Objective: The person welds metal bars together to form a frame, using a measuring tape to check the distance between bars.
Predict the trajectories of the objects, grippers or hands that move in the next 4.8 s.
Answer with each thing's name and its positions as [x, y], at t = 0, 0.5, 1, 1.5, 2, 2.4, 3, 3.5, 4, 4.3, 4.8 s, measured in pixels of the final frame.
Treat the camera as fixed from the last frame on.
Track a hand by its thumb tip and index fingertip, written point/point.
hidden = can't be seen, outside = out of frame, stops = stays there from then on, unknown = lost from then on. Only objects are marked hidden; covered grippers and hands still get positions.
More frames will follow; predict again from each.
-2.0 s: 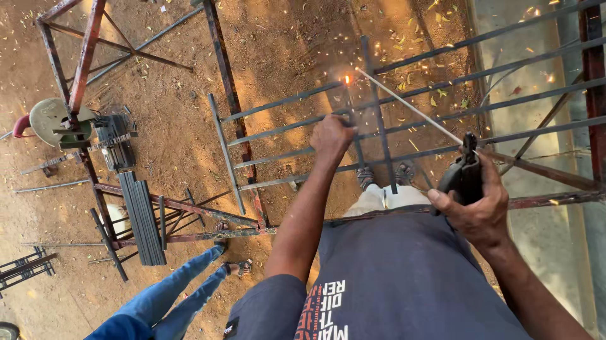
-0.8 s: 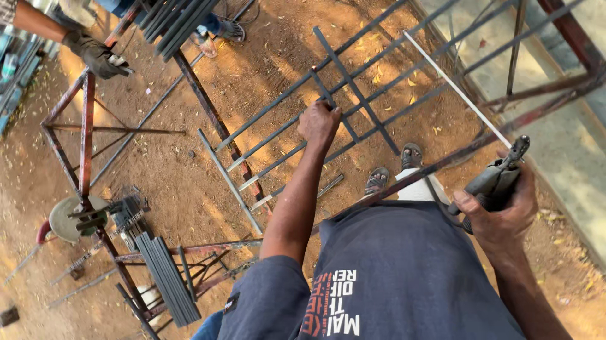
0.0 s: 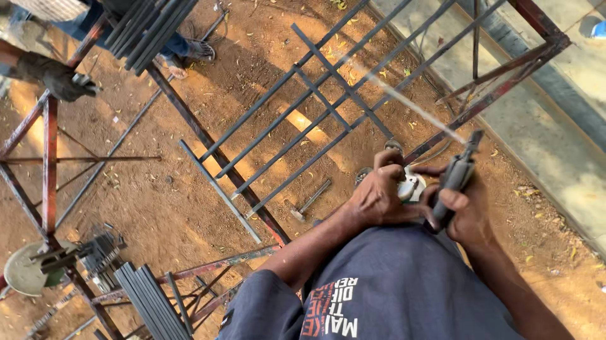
black welding electrode holder with rod: [454, 181] [473, 166] [451, 159] [448, 184] [442, 191] [461, 208] [464, 242] [454, 246] [447, 246] [441, 245] [439, 247]
green and white tape measure: [409, 187] [305, 169] [281, 156] [284, 158] [285, 159] hidden hidden hidden hidden hidden hidden
short square metal bar: [322, 98] [322, 98] [322, 98] [322, 98] [322, 98] [322, 98] [321, 87] [322, 88] stops
left hand: [424, 214]/[398, 170] [317, 160]/[317, 159] [292, 150]/[285, 156] [296, 152]/[289, 159] [297, 153]/[288, 154] [307, 108]/[295, 107] [330, 89]/[314, 103] [329, 91]/[322, 95] [331, 94]/[321, 93] [328, 95]/[318, 89] [337, 96]/[325, 89]
right hand: [446, 191]/[447, 171] [461, 170]/[470, 148] [424, 173]/[449, 151] [417, 202]/[447, 169] [412, 211]/[444, 175] [428, 237]/[465, 182] [448, 270]/[460, 211] [442, 271]/[456, 219] [432, 268]/[446, 215] [430, 268]/[442, 216] [427, 272]/[441, 214]

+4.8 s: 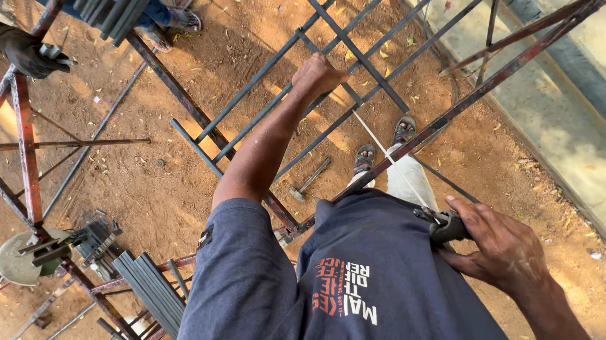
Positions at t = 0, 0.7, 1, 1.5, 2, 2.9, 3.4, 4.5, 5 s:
black welding electrode holder with rod: [448, 227] [436, 226] [429, 228] [427, 230] [422, 231] [423, 234] [421, 232] [409, 236] [410, 234]
short square metal bar: [329, 68] [330, 68] [332, 67] [334, 67] [332, 65] [332, 68] [331, 66] [328, 87] [317, 105]
left hand: [340, 79]/[327, 72] [333, 73]/[324, 68] [340, 71]/[333, 69] [347, 75]/[341, 71] [347, 76]/[337, 73] [343, 77]/[341, 69] [346, 72]/[342, 61] [341, 81]/[333, 84] [333, 97]/[325, 102]
right hand: [436, 250]/[451, 196] [434, 252]/[442, 198] [432, 256]/[435, 201] [434, 259]/[433, 203] [433, 254]/[427, 205] [442, 259]/[429, 205] [439, 257]/[426, 202] [411, 254]/[405, 212] [412, 246]/[417, 222]

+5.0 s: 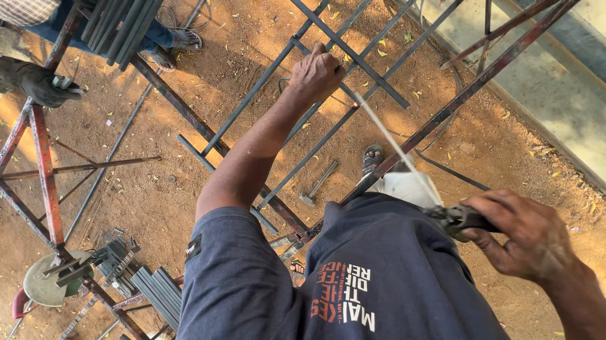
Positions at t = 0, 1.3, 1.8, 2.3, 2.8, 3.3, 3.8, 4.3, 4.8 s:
black welding electrode holder with rod: [459, 219] [413, 232] [409, 235] [404, 240] [405, 251] [471, 210] [594, 113] [532, 34] [530, 25]
short square metal bar: [326, 72] [315, 83] [314, 86] [312, 93] [312, 99] [298, 90] [299, 95] [300, 97] [305, 87]
left hand: [343, 67]/[333, 75] [329, 76]/[321, 85] [336, 82]/[325, 85] [329, 86]/[323, 84] [325, 93]/[317, 99] [310, 86]/[301, 96] [309, 103]/[306, 100] [307, 117]/[298, 114] [349, 141]/[341, 151]
right hand: [463, 234]/[467, 202] [411, 248]/[419, 220] [407, 248]/[415, 223] [401, 253]/[411, 227] [404, 262]/[411, 236] [458, 220]/[473, 198] [585, 104]/outside [512, 45]/[531, 40] [508, 38]/[522, 34]

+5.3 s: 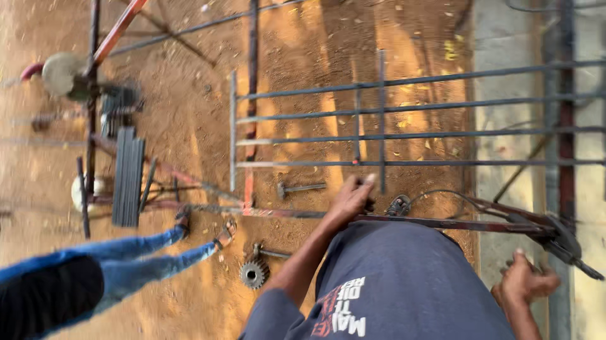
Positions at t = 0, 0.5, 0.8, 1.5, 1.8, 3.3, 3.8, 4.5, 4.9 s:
green and white tape measure: hidden [410, 191] [405, 193] [456, 195] [448, 206] [516, 180] [519, 157] [522, 135] [517, 142]
short square metal bar: hidden hidden hidden hidden hidden [345, 50] [407, 125] stops
left hand: [372, 180]/[368, 186] [404, 165]/[419, 187] [334, 156]/[344, 164] [237, 15]/[263, 18] [246, 8]/[276, 14] [362, 59]/[342, 37] [413, 126]/[409, 123] [418, 120]/[405, 120] [417, 127]/[405, 127]
right hand: [522, 246]/[541, 254] [389, 198]/[394, 171] [391, 195]/[399, 177] [436, 193]/[451, 180] [431, 204]/[445, 191] [494, 181]/[506, 168] [501, 162]/[510, 147] [505, 143]/[512, 129] [498, 147]/[506, 135]

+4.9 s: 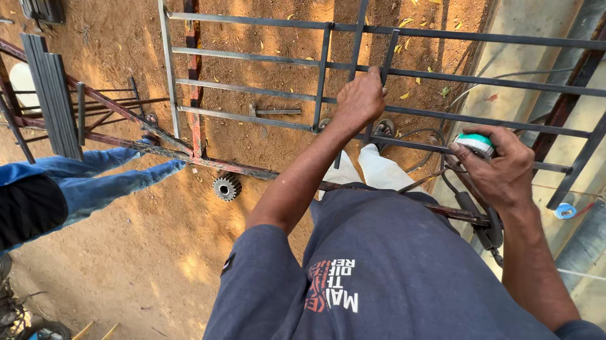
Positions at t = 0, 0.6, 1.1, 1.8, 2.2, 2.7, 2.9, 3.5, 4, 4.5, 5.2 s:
green and white tape measure: [474, 145] [461, 146] [493, 180] [486, 147] [555, 74] [551, 60] [552, 60] [552, 59] [556, 58] [551, 155] [501, 152]
left hand: [386, 91]/[374, 85] [388, 88]/[379, 85] [388, 88]/[378, 90] [394, 88]/[387, 84] [396, 89]/[386, 88] [395, 92]/[385, 93] [393, 92]/[384, 93] [394, 90]/[385, 93] [394, 91]/[386, 93] [394, 92]/[385, 90] [393, 89]/[387, 87]
right hand: [453, 147]/[468, 134] [439, 152]/[452, 135] [487, 201]/[477, 162] [514, 172]/[478, 171] [529, 80]/[538, 70] [520, 74]/[532, 63] [521, 74]/[533, 63] [520, 74]/[532, 63] [525, 73]/[538, 62] [513, 158]/[519, 148] [480, 162]/[483, 149]

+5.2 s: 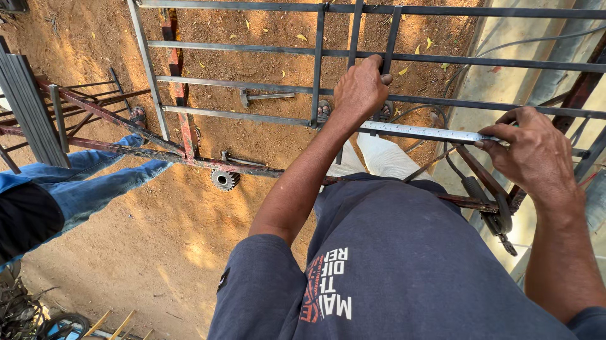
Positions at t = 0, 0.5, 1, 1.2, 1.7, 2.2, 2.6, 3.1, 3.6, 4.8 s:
green and white tape measure: [507, 138] [506, 138] [506, 137] [506, 136] [509, 136] [592, 151] [593, 151] [592, 150] outside outside
right hand: [484, 149]/[487, 135] [486, 150]/[488, 136] [486, 148]/[488, 134] [486, 147]/[491, 136] [488, 147]/[490, 135] [568, 151]/[590, 134] [598, 148]/outside [602, 144]/outside outside [519, 204]/[506, 201]

